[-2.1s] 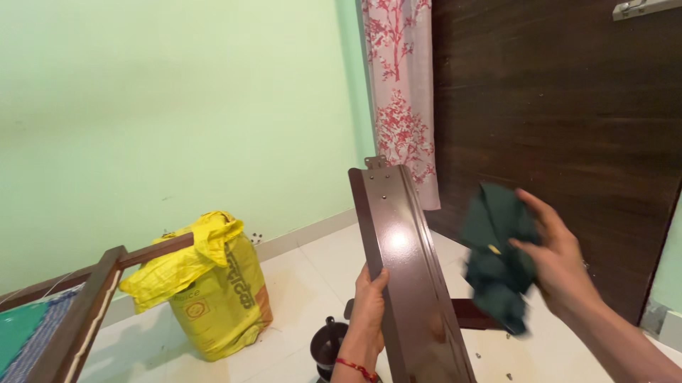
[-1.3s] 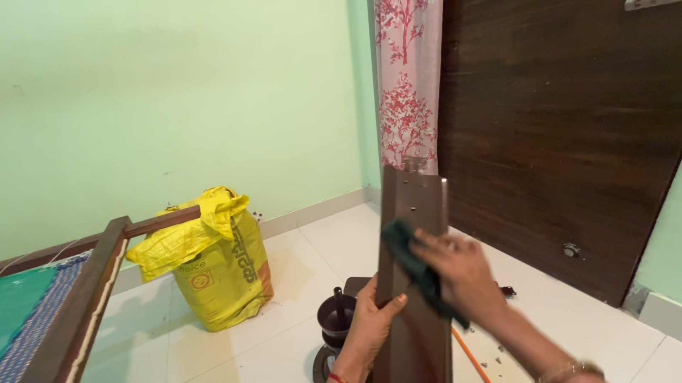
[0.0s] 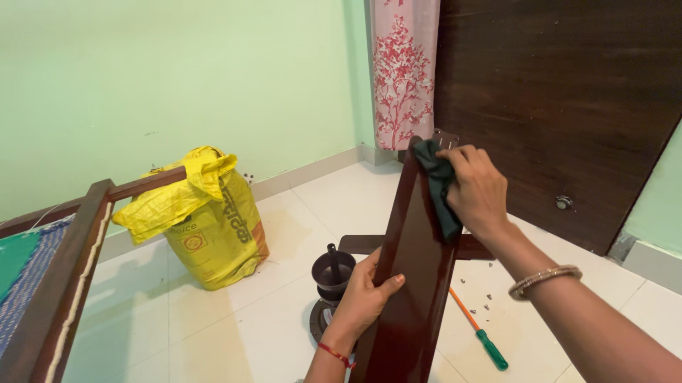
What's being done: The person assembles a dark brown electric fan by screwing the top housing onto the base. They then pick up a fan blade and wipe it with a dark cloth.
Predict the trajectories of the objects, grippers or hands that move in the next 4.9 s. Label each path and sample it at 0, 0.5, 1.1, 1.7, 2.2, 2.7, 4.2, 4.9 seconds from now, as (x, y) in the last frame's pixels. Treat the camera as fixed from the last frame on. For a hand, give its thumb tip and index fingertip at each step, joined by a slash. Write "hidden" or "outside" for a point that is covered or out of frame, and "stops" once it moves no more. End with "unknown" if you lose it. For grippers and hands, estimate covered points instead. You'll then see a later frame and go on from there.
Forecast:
dark brown fan blade: (417, 279) (404, 275) (406, 275) (407, 273) (408, 241) (417, 241) (379, 240) (386, 262)
dark green cloth: (438, 183) (412, 266) (411, 322) (409, 275) (424, 251) (424, 241) (406, 342) (421, 294)
left hand: (406, 276)/(406, 247) (390, 263)/(392, 245) (366, 243)/(390, 259) (366, 233)/(377, 261) (389, 214)/(398, 207) (398, 246)/(404, 232) (353, 250)/(369, 238) (367, 262)/(375, 251)
right hand: (458, 177)/(440, 157) (418, 252)/(405, 239) (412, 297)/(390, 284) (414, 252)/(393, 234) (433, 237)/(424, 211) (435, 233)/(429, 207) (414, 311)/(384, 306) (434, 277)/(408, 255)

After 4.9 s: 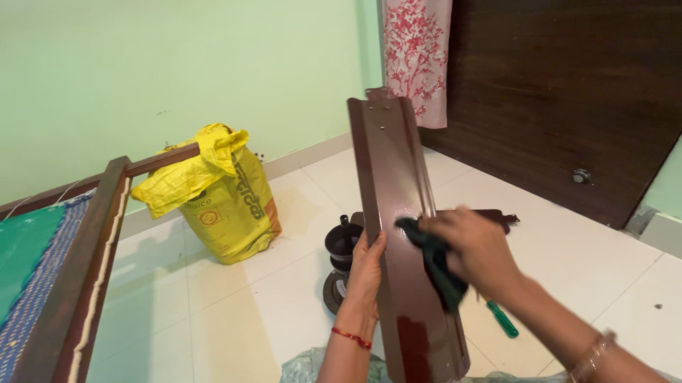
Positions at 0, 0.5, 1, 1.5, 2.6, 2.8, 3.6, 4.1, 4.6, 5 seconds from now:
dark brown fan blade: (403, 232) (394, 229) (395, 231) (434, 234) (426, 235) (415, 243) (379, 276) (370, 285) (382, 281) (382, 286)
dark green cloth: (437, 261) (445, 310) (426, 362) (427, 312) (490, 168) (474, 196) (453, 236) (472, 233) (463, 220) (414, 260)
left hand: (385, 231)/(391, 222) (379, 227)/(381, 217) (377, 225)/(386, 216) (409, 241)/(420, 242) (399, 262)/(405, 229) (392, 233)/(393, 233) (404, 228)/(389, 240) (399, 237)/(383, 244) (394, 241)/(376, 254) (391, 241)/(373, 261)
right hand: (450, 244)/(425, 224) (455, 292)/(428, 268) (452, 359)/(419, 338) (444, 298)/(403, 266) (508, 160)/(510, 144) (496, 183)/(501, 175) (474, 228)/(456, 202) (489, 217)/(470, 202) (485, 208)/(469, 180) (428, 247)/(409, 218)

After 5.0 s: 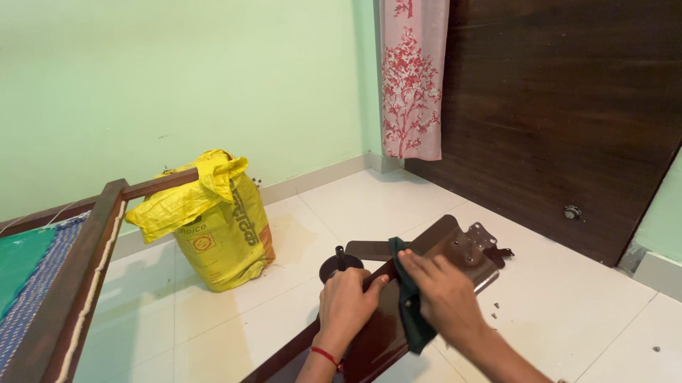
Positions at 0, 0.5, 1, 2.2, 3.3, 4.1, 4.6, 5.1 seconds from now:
dark brown fan blade: (378, 324) (386, 315) (386, 301) (392, 284) (408, 269) (423, 275) (430, 280) (429, 290)
dark green cloth: (410, 298) (446, 257) (452, 257) (417, 342) (434, 322) (424, 380) (427, 375) (427, 364)
left hand: (387, 277)/(369, 297) (385, 272)/(372, 292) (370, 264)/(360, 288) (364, 246)/(367, 272) (388, 272)/(398, 270) (376, 268)/(405, 273) (387, 278)/(409, 282) (389, 273)/(411, 277)
right hand: (425, 284)/(406, 254) (466, 256)/(456, 230) (472, 249)/(458, 229) (434, 323)/(412, 301) (447, 320)/(432, 291) (422, 361)/(397, 348) (421, 344)/(394, 331) (433, 347)/(404, 322)

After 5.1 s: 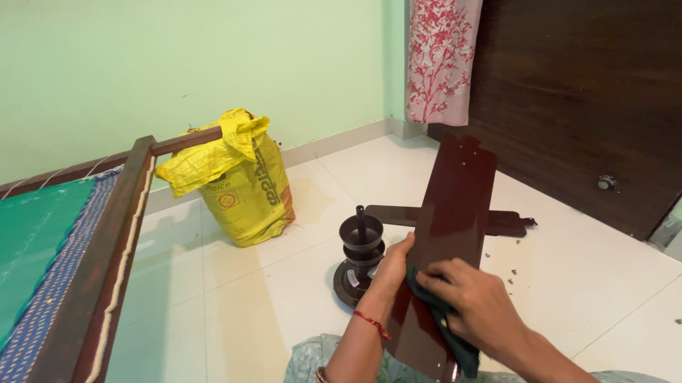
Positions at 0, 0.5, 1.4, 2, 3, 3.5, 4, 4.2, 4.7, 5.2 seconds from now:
dark brown fan blade: (449, 251) (441, 230) (438, 222) (444, 184) (450, 219) (448, 238) (439, 255) (440, 249) (412, 265) (403, 268)
dark green cloth: (443, 317) (463, 324) (498, 263) (450, 259) (439, 239) (438, 233) (497, 214) (528, 210) (482, 232) (466, 234)
left hand: (409, 233)/(431, 238) (403, 219)/(423, 226) (413, 215)/(423, 215) (455, 206)/(454, 202) (432, 266)/(434, 251) (421, 271)/(429, 253) (417, 281)/(431, 259) (412, 275)/(426, 253) (428, 210)/(414, 226) (437, 212)/(420, 231)
right hand: (450, 302)/(423, 277) (453, 303)/(430, 288) (496, 241)/(485, 239) (446, 277)/(453, 230) (448, 260)/(425, 223) (445, 251)/(422, 215) (508, 237)/(503, 190) (522, 211)/(539, 186) (479, 228)/(488, 207) (483, 256)/(472, 209)

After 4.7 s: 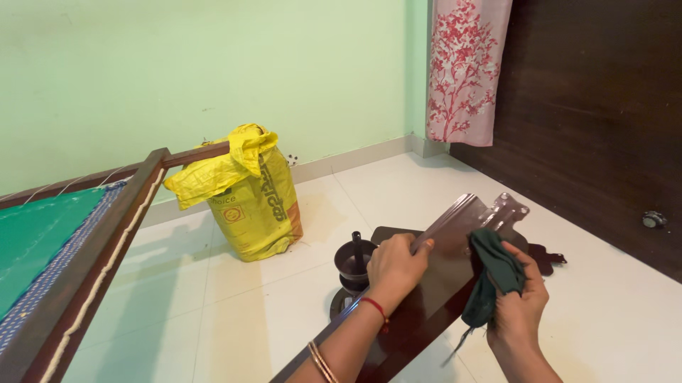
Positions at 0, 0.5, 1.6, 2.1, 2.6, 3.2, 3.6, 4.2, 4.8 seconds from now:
dark brown fan blade: (410, 303) (397, 308) (374, 325) (379, 332) (398, 321) (403, 305) (425, 293) (443, 292) (467, 294)
dark green cloth: (492, 272) (473, 274) (484, 268) (501, 267) (435, 279) (466, 274) (527, 276) (534, 275) (550, 266)
left hand: (431, 243)/(416, 259) (439, 247)/(419, 267) (434, 256)/(423, 271) (437, 263)/(427, 277) (421, 247)/(416, 258) (414, 236)/(411, 247) (426, 236)/(422, 254) (439, 233)/(432, 255) (451, 262)/(462, 275)
right hand: (489, 267)/(500, 244) (492, 300)/(480, 246) (499, 301)/(488, 245) (515, 299)/(508, 247) (436, 296)/(438, 269) (470, 279)/(476, 260) (538, 255)/(543, 241) (547, 255)/(538, 251) (552, 251)/(560, 240)

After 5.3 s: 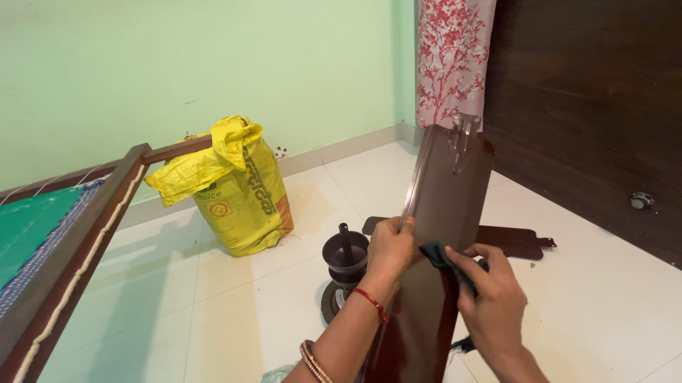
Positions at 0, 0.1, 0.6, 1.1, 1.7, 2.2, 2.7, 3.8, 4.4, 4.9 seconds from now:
dark brown fan blade: (432, 255) (433, 256) (445, 250) (462, 201) (428, 191) (414, 201) (397, 200) (462, 242) (418, 228) (435, 219)
dark green cloth: (450, 264) (454, 256) (453, 288) (496, 186) (481, 150) (398, 190) (390, 274) (447, 186) (406, 282) (434, 239)
left hand: (411, 217)/(414, 235) (414, 216)/(418, 233) (424, 209)/(428, 222) (417, 134)/(430, 131) (397, 172)/(406, 155) (378, 178)/(397, 171) (367, 183)/(386, 177) (424, 201)/(444, 194) (383, 202)/(402, 196) (391, 193)/(424, 191)
right hand: (461, 272)/(452, 249) (472, 264)/(459, 236) (462, 295)/(444, 271) (475, 180)/(469, 168) (481, 113)/(480, 95) (405, 213)/(390, 178) (418, 275)/(384, 264) (444, 179)/(450, 158) (424, 295)/(393, 263) (444, 234)/(415, 214)

